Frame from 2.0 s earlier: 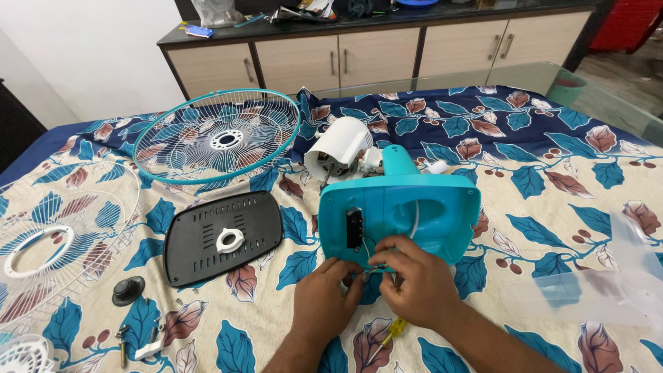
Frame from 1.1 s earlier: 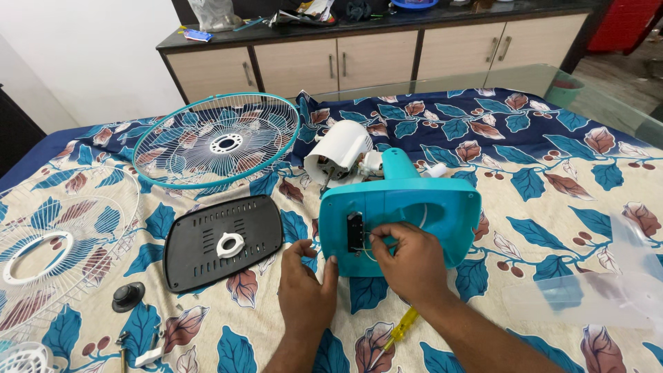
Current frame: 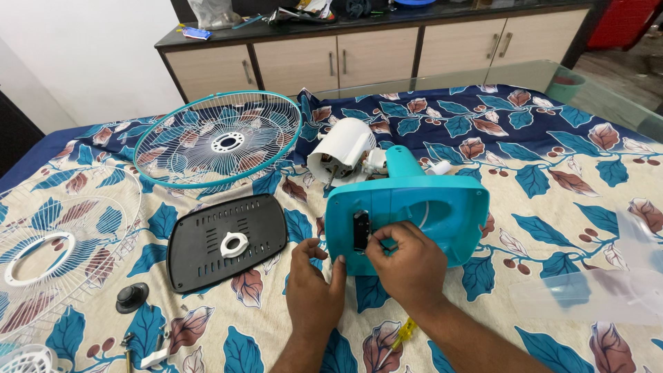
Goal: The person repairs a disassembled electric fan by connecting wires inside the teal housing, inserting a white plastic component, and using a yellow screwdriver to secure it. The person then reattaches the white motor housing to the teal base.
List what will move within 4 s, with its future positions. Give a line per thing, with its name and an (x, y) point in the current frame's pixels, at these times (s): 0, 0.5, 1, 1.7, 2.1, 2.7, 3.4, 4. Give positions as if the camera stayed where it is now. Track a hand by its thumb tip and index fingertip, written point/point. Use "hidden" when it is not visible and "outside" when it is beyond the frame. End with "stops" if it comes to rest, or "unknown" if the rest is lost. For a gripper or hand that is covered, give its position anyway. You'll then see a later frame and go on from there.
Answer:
white cable with thin wires: (381, 246) (380, 246) (381, 251) (378, 258) (378, 268) stops
left hand: (342, 259)/(316, 242) (343, 260)/(316, 242) (343, 262)/(319, 248) (345, 264)/(335, 249) (360, 275)/(355, 257) (353, 267)/(352, 272) (364, 287)/(359, 293) (381, 323)/(373, 322)
right hand: (373, 239)/(378, 238) (372, 239)/(379, 239) (371, 251)/(377, 250) (377, 251)/(379, 250) (373, 278)/(374, 269) (387, 287)/(385, 245) (380, 285)/(371, 277) (382, 282)/(378, 279)

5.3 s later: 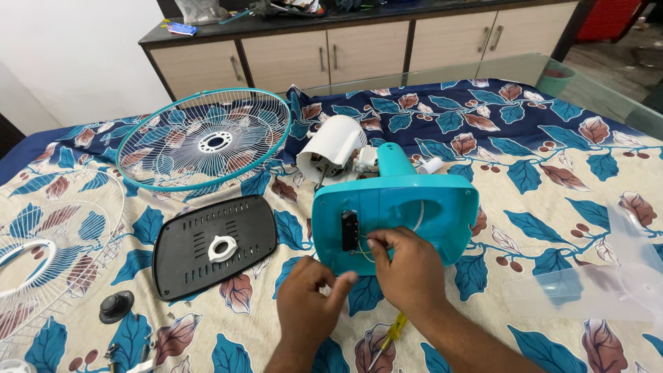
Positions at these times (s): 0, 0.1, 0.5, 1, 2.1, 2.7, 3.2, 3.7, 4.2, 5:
left hand: (355, 274)/(329, 286) (326, 256)/(311, 264) (325, 255)/(313, 255) (327, 256)/(313, 256) (330, 258)/(314, 255) stops
right hand: (370, 242)/(370, 238) (366, 245)/(370, 243) (358, 245)/(364, 248) (356, 240)/(363, 247) (360, 241)/(367, 236) (356, 242)/(372, 230) (358, 239)/(371, 226) (357, 238)/(359, 232) (359, 245)/(359, 231) (360, 245)/(365, 237)

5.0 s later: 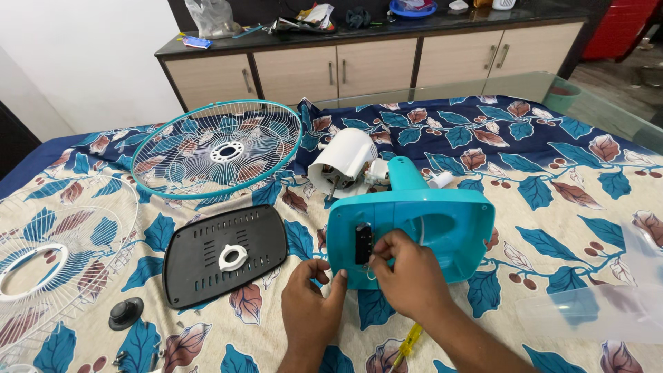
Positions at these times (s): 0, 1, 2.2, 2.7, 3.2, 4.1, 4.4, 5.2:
white cable with thin wires: (372, 269) (373, 269) (373, 270) (377, 274) (389, 281) (387, 285) stops
left hand: (344, 273)/(327, 272) (345, 272)/(328, 270) (346, 273)/(329, 273) (345, 274)/(328, 272) (354, 278)/(342, 270) (370, 291)/(366, 286) (374, 290)/(369, 294) (382, 294)/(374, 294)
right hand: (374, 259)/(379, 251) (373, 255)/(375, 250) (368, 260)/(375, 252) (389, 262)/(378, 249) (396, 273)/(400, 262) (388, 299)/(387, 285) stops

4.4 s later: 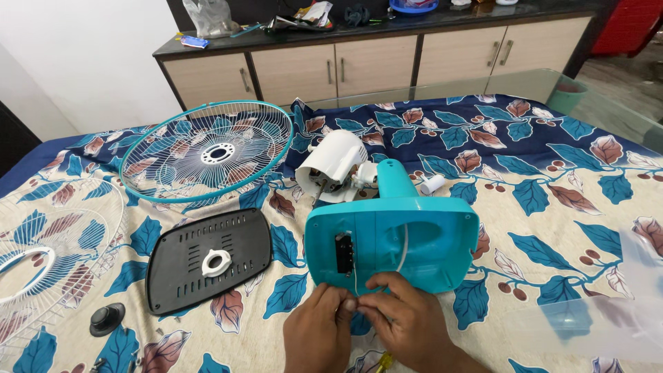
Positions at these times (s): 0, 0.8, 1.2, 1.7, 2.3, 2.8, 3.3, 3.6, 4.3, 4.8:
left hand: (352, 301)/(347, 305) (357, 306)/(349, 306) (352, 299)/(346, 306) (344, 290)/(334, 312) (304, 276)/(305, 306) (309, 277)/(305, 305) stops
right hand: (361, 312)/(366, 303) (363, 311)/(364, 301) (360, 315)/(358, 304) (356, 308)/(356, 295) (358, 277)/(361, 272) (358, 274)/(360, 270) (358, 275)/(362, 272) (360, 273)/(363, 269) (355, 271)/(371, 270) (354, 268)/(370, 271)

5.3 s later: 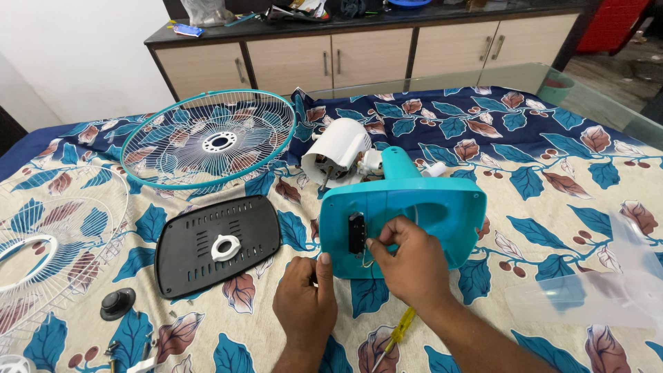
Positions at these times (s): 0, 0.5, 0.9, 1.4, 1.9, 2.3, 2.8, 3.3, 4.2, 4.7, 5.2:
left hand: (326, 256)/(321, 280) (325, 256)/(321, 281) (326, 256)/(321, 281) (327, 256)/(321, 281) (330, 260)/(322, 283) (360, 284)/(350, 271) (353, 280)/(339, 250) (350, 273)/(346, 270) (353, 272)/(349, 268) (354, 273)/(343, 251) (355, 273)/(352, 275)
right hand: (368, 241)/(384, 245) (366, 244)/(370, 230) (365, 243)/(368, 240) (366, 249)/(374, 237) (366, 244)/(368, 239) (394, 269)/(395, 256) (375, 287)/(371, 258) (371, 280)/(372, 260) (371, 249)/(373, 240) (366, 261)/(369, 254) (363, 275)/(367, 268)

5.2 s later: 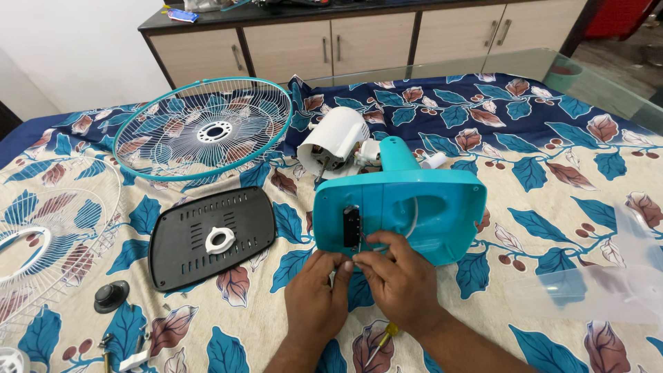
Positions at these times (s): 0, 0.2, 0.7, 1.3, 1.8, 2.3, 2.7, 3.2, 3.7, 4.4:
left hand: (349, 263)/(346, 265) (350, 262)/(347, 271) (353, 264)/(351, 261) (336, 253)/(335, 276) (352, 259)/(347, 260) (331, 250)/(327, 251) (334, 250)/(328, 256) stops
right hand: (358, 265)/(362, 258) (358, 266)/(361, 259) (359, 264)/(366, 259) (358, 263)/(363, 258) (358, 265)/(361, 255) (364, 245)/(365, 242) (362, 241)/(369, 245) (363, 236)/(369, 247) (363, 235)/(367, 246) (361, 231)/(368, 240)

